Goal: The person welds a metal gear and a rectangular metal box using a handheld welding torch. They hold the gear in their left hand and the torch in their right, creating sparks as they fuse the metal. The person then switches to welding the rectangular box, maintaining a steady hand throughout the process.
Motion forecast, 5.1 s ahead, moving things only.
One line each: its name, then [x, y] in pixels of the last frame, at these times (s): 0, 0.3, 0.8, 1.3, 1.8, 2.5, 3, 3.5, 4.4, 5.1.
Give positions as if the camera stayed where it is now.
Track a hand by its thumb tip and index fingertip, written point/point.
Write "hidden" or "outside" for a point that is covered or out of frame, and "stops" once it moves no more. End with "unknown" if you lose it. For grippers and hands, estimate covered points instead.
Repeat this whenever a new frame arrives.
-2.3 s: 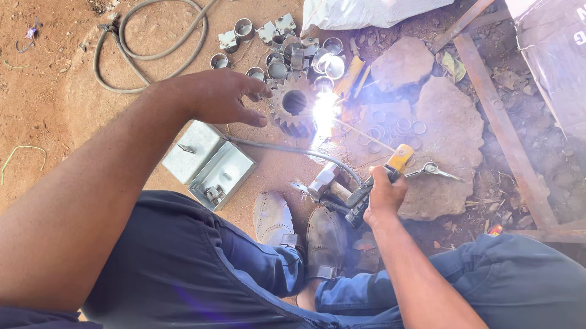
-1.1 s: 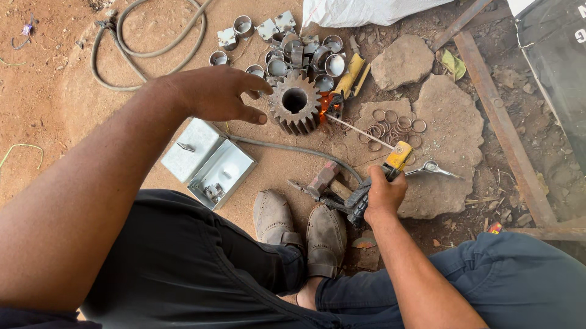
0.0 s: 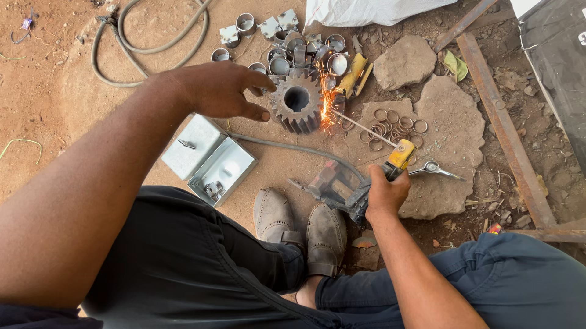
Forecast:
yellow and black welding electrode holder: [391, 169] [389, 168] [389, 168] [394, 166] [389, 168] [390, 167] [392, 163] [390, 164] [401, 150] [476, 121]
left hand: [267, 118]/[273, 85] [267, 118]/[272, 85] [266, 119]/[272, 86] [268, 120]/[273, 86] [266, 118]/[272, 85] [267, 120]/[268, 86] [267, 120]/[273, 87] [267, 121]/[271, 87] [252, 133]/[257, 97] [184, 112]/[175, 95]
right hand: [373, 169]/[383, 169] [371, 168]/[380, 167] [372, 165]/[383, 161] [376, 164]/[386, 165] [370, 168]/[381, 164] [372, 167]/[382, 165] [373, 161]/[387, 156] [370, 162]/[387, 153] [384, 142]/[394, 143] [498, 82]/[492, 85]

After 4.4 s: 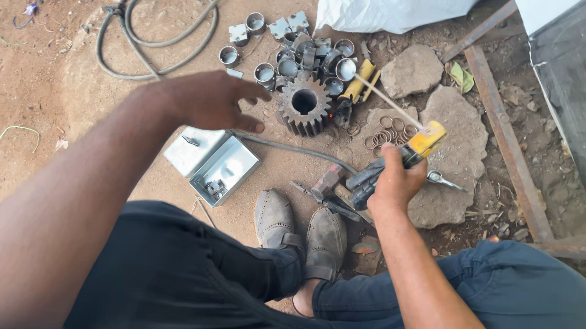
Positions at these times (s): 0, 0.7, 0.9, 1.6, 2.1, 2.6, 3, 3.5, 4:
yellow and black welding electrode holder: [407, 155] [486, 130] [489, 157] [445, 138] [438, 131] [440, 133] [421, 123] [448, 143] [445, 134]
rectangular metal box with projecting tab: [193, 149] [193, 149] [193, 149] [193, 149] [196, 136] [186, 121] [161, 97] [284, 89] [306, 89]
left hand: [263, 129]/[268, 94] [192, 105]/[183, 87] [208, 96]/[196, 84] [202, 144]/[201, 155] [209, 155]/[184, 159] [219, 172]/[192, 134] [206, 116]/[187, 73] [299, 117]/[281, 61] [284, 96]/[289, 110]
right hand: [390, 146]/[399, 148] [511, 93]/[503, 96] [493, 110]/[490, 122] [422, 132]/[434, 124] [416, 132]/[426, 122] [420, 128]/[426, 123] [400, 121]/[408, 113] [428, 128]/[439, 123] [428, 123]/[435, 124]

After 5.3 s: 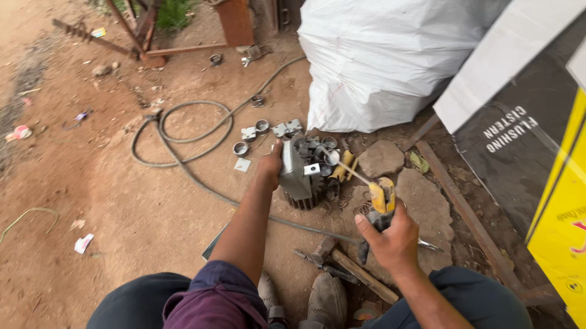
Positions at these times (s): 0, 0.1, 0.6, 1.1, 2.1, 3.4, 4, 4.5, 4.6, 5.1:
yellow and black welding electrode holder: [380, 215] [373, 214] [368, 217] [365, 216] [369, 216] [370, 213] [377, 209] [381, 208] [383, 208] [361, 202]
rectangular metal box with projecting tab: [296, 169] [296, 169] [298, 166] [300, 165] [300, 163] [297, 161] [300, 164] [298, 165] [292, 168] [275, 181]
left hand: [280, 139]/[283, 157] [278, 141]/[275, 161] [278, 139]/[277, 164] [280, 139]/[281, 165] [280, 136]/[281, 162] [279, 139]/[285, 165] [279, 138]/[283, 162] [273, 144]/[281, 165] [264, 143]/[274, 160] [240, 172]/[257, 177]
right hand: [358, 216]/[377, 205] [351, 218]/[371, 207] [348, 220]/[367, 208] [346, 217]/[366, 205] [349, 216]/[368, 199] [349, 216]/[368, 206] [357, 210]/[374, 199] [361, 208]/[377, 198] [362, 208]/[378, 197] [345, 199]/[358, 194]

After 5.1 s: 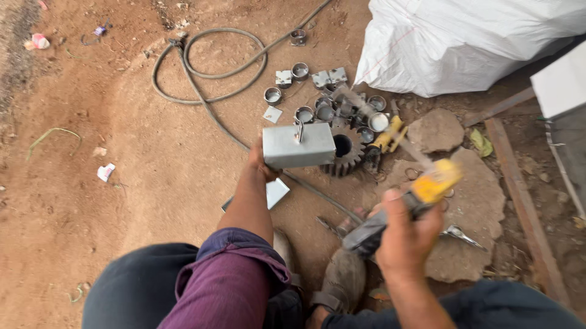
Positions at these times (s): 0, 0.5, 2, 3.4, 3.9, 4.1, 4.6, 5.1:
yellow and black welding electrode holder: [412, 203] [372, 202] [368, 204] [384, 196] [380, 212] stops
rectangular metal box with projecting tab: [299, 145] [295, 149] [296, 150] [301, 147] [308, 142] [313, 140] stops
left hand: [261, 131]/[279, 138] [264, 133]/[278, 149] [269, 134]/[280, 143] [265, 141]/[279, 150] [267, 152]/[286, 148] [271, 149]/[290, 149] [279, 147]/[293, 139] [272, 146]/[291, 144]
right hand: [392, 196]/[409, 191] [357, 198]/[365, 198] [351, 200]/[360, 198] [368, 189]/[378, 186] [356, 209]/[377, 201] [355, 210]/[375, 203] [352, 207]/[371, 204] [354, 205]/[375, 197]

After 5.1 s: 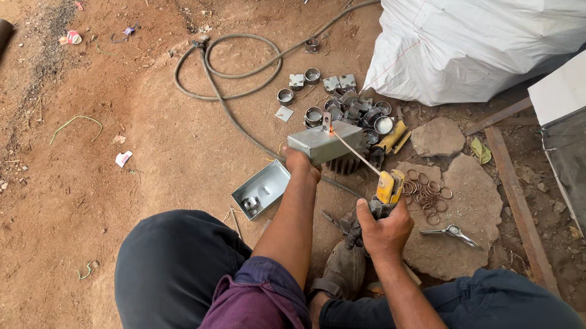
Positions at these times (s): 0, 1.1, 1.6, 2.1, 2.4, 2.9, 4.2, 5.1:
yellow and black welding electrode holder: [382, 206] [392, 204] [383, 208] [382, 206] [380, 206] [381, 205] [419, 199] [403, 207]
rectangular metal box with projecting tab: [325, 142] [326, 142] [327, 143] [327, 142] [327, 143] [327, 143] [337, 142] [346, 139]
left hand: [284, 147]/[301, 146] [285, 147]/[300, 149] [285, 148]/[302, 146] [286, 149]/[302, 149] [287, 145]/[304, 141] [288, 147]/[305, 145] [300, 131]/[321, 141] [322, 146]/[320, 161]
right hand: [360, 200]/[381, 195] [376, 197]/[385, 197] [363, 205]/[381, 196] [362, 201]/[378, 199] [360, 202]/[380, 194] [359, 201]/[380, 193] [397, 191]/[416, 187] [380, 203]/[401, 203]

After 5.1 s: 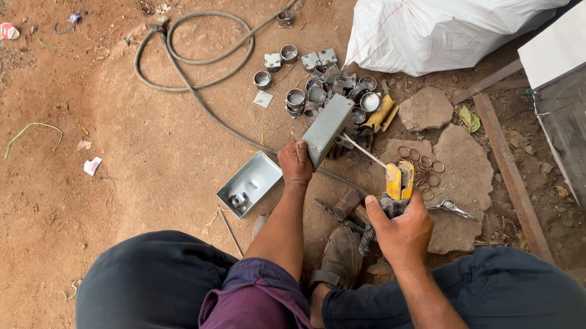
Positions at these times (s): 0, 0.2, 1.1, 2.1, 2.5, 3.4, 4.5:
yellow and black welding electrode holder: [394, 201] [394, 203] [389, 205] [389, 204] [424, 197] [399, 200] [421, 196]
right hand: [370, 200]/[391, 196] [370, 200]/[390, 198] [366, 200]/[387, 194] [365, 201]/[388, 190] [398, 190]/[420, 186] [376, 195]/[393, 196] [395, 186]/[413, 188]

